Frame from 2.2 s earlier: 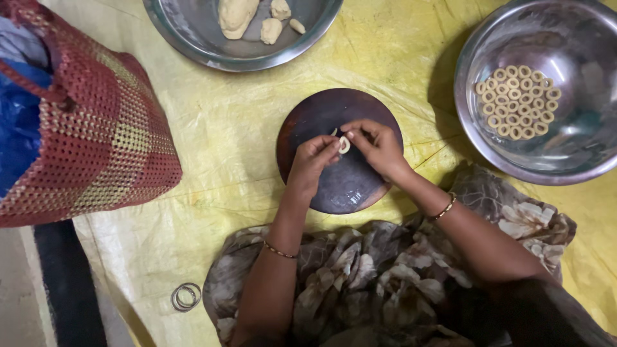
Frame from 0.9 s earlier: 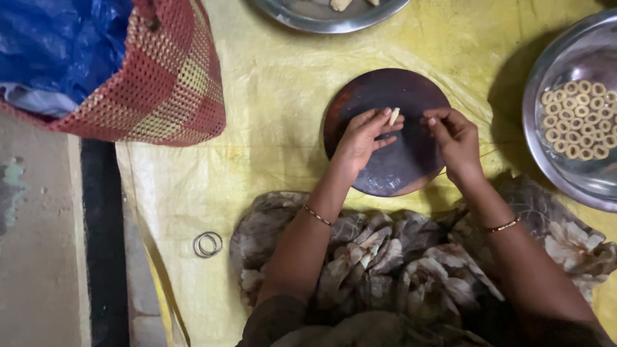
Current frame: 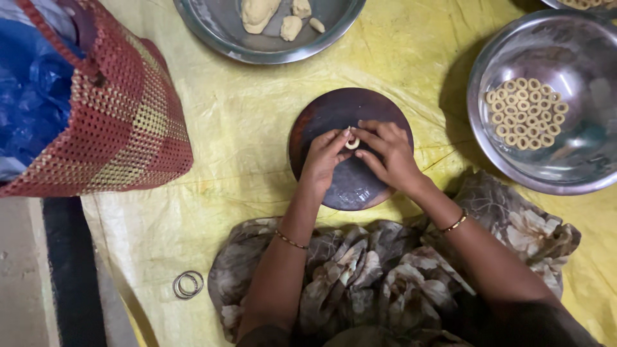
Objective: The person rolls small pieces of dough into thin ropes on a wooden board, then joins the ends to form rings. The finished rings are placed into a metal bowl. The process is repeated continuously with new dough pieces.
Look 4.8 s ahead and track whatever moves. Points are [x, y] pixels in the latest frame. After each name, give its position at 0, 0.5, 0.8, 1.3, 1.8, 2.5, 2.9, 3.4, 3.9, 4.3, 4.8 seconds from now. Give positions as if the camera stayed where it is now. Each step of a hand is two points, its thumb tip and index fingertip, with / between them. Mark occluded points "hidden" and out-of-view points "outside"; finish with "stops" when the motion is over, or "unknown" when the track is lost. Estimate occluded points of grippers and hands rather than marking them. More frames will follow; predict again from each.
pale dough rope (ring piece): [352, 143] [354, 140] [359, 140] [362, 143] [363, 146] [361, 144] [358, 143] [359, 134] [373, 134] [365, 143] [365, 146]
left hand: [345, 131]/[352, 135] [346, 132]/[352, 136] [352, 136]/[357, 138] [356, 141]/[361, 142] [359, 142]/[365, 144] [351, 135]/[360, 138] [350, 135]/[360, 139] [345, 131]/[356, 131] [364, 137]/[367, 133] [363, 142]/[365, 140] [361, 143]/[365, 144]
right hand: [360, 155]/[355, 131] [368, 143]/[369, 121] [367, 143]/[367, 137] [373, 141]/[369, 138] [373, 144]/[372, 127] [377, 141]/[377, 126] [374, 143]/[375, 125] [373, 143]/[378, 121] [379, 136]/[387, 118] [373, 143]/[378, 126] [373, 144]/[371, 135]

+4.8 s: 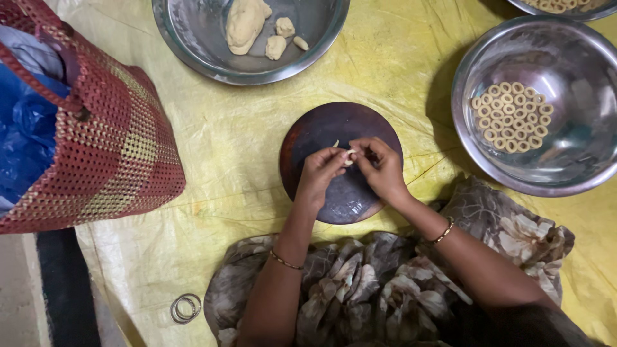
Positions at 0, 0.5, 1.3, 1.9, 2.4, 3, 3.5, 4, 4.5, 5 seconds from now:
pale dough rope (ring piece): [349, 157] [347, 154] [348, 157] [343, 170] [347, 172] [352, 175] [346, 181] [339, 187] [338, 184] [351, 178]
left hand: [344, 154]/[349, 155] [334, 146]/[340, 147] [340, 149]/[342, 149] [331, 170]/[318, 162] [331, 177]/[335, 159] [343, 180]/[321, 157] [392, 165]/[378, 126] [393, 180]/[374, 143] [396, 181]/[382, 141] [373, 198]/[359, 160]
right hand: [357, 154]/[354, 146] [358, 151]/[359, 140] [357, 153]/[357, 140] [365, 168]/[368, 160] [365, 183]/[352, 158] [400, 176]/[405, 145] [407, 156]/[417, 130] [408, 152]/[421, 126] [407, 151]/[418, 126] [404, 152]/[414, 127]

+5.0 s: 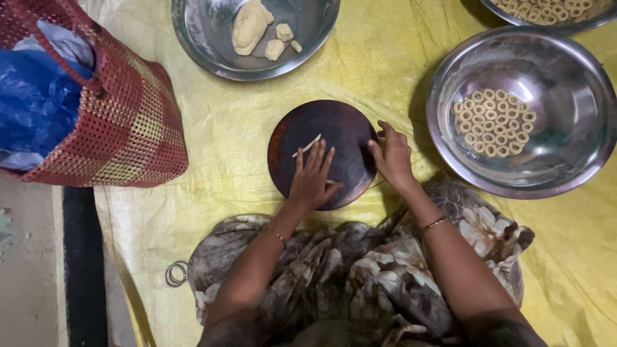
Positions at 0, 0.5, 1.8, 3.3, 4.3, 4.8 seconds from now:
pale dough rope (ring piece): [324, 165] [337, 160] [331, 159] [327, 159] stops
pale dough rope: [308, 147] [295, 153] [301, 147] stops
left hand: [342, 184]/[331, 148] [347, 139]/[334, 104] [308, 163]/[321, 171] [321, 154]/[322, 149] [325, 158]/[328, 154] [325, 162]/[330, 162]
right hand: [371, 143]/[381, 122] [369, 142]/[377, 123] [331, 163]/[335, 157] [333, 156]/[332, 151] [329, 162]/[326, 151] [330, 165]/[326, 157]

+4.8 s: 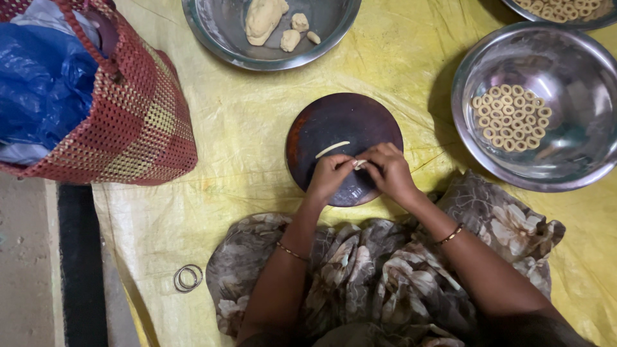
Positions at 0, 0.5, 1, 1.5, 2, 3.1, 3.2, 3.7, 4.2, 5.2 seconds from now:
pale dough rope (ring piece): [359, 164] [356, 158] [359, 159] [352, 151] [351, 156] [346, 150] [344, 147] [354, 154] [364, 154] [365, 154]
left hand: [355, 162]/[359, 162] [354, 162]/[357, 161] [356, 162]/[364, 163] [349, 154]/[356, 153] [346, 150]/[355, 157] [348, 156]/[351, 148] [350, 160]/[350, 146] [358, 159]/[357, 159] [358, 155]/[371, 161] [368, 162]/[366, 151]
right hand: [365, 166]/[361, 158] [368, 164]/[363, 144] [373, 161]/[365, 147] [377, 154]/[375, 140] [375, 157]/[372, 144] [372, 161]/[368, 149] [371, 160]/[367, 149] [371, 161]/[368, 149] [368, 163]/[370, 149] [370, 164]/[370, 157]

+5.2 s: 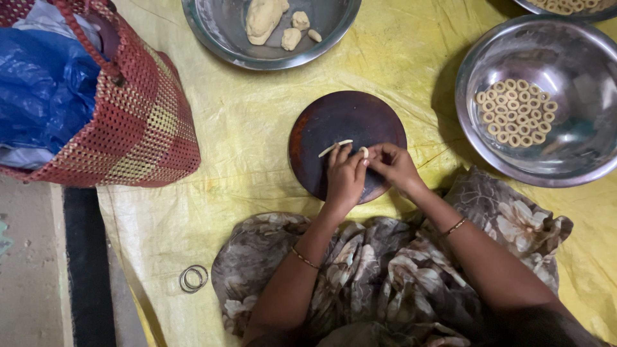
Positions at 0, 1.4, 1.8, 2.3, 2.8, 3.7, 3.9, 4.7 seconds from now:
pale dough rope (ring piece): [363, 152] [361, 155] [358, 155] [354, 154] [350, 149] [369, 148] [387, 141] hidden
left hand: [366, 160]/[364, 149] [350, 152]/[356, 153] [350, 153]/[356, 149] [350, 151]/[355, 152] [347, 151]/[352, 146] [365, 155]/[374, 152] [362, 157]/[366, 156] [360, 160]/[364, 159]
right hand: [369, 161]/[368, 155] [370, 155]/[366, 158] [367, 159]/[364, 159] [370, 155]/[367, 150] [370, 155]/[366, 151] [373, 152]/[372, 147] [394, 139]/[391, 137] [494, 113]/[497, 112]

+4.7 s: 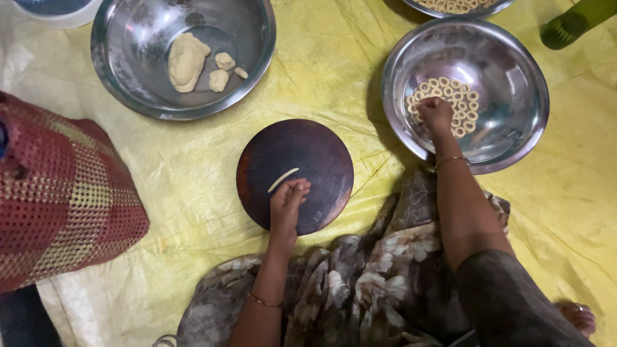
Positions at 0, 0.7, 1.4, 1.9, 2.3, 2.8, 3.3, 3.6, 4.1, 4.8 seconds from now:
pale dough rope: [282, 178] [282, 178] [282, 178] [282, 178] [282, 178] [281, 175] [286, 178] [288, 165] [275, 169] [281, 165]
left hand: [300, 185]/[305, 182] [301, 184]/[306, 182] [301, 184]/[307, 183] [284, 181]/[289, 182] [239, 176]/[251, 186] [274, 190]/[266, 187] [279, 184]/[276, 181] [271, 175]/[272, 171] [253, 174]/[257, 162] [262, 172]/[264, 162]
right hand: [419, 106]/[420, 104] [421, 106]/[417, 105] [417, 113]/[412, 111] [418, 105]/[417, 104] [340, 123]/[336, 117] [290, 178]/[283, 168] [293, 181]/[288, 175] [294, 170]/[291, 162] [283, 178]/[275, 171] [286, 166]/[281, 158]

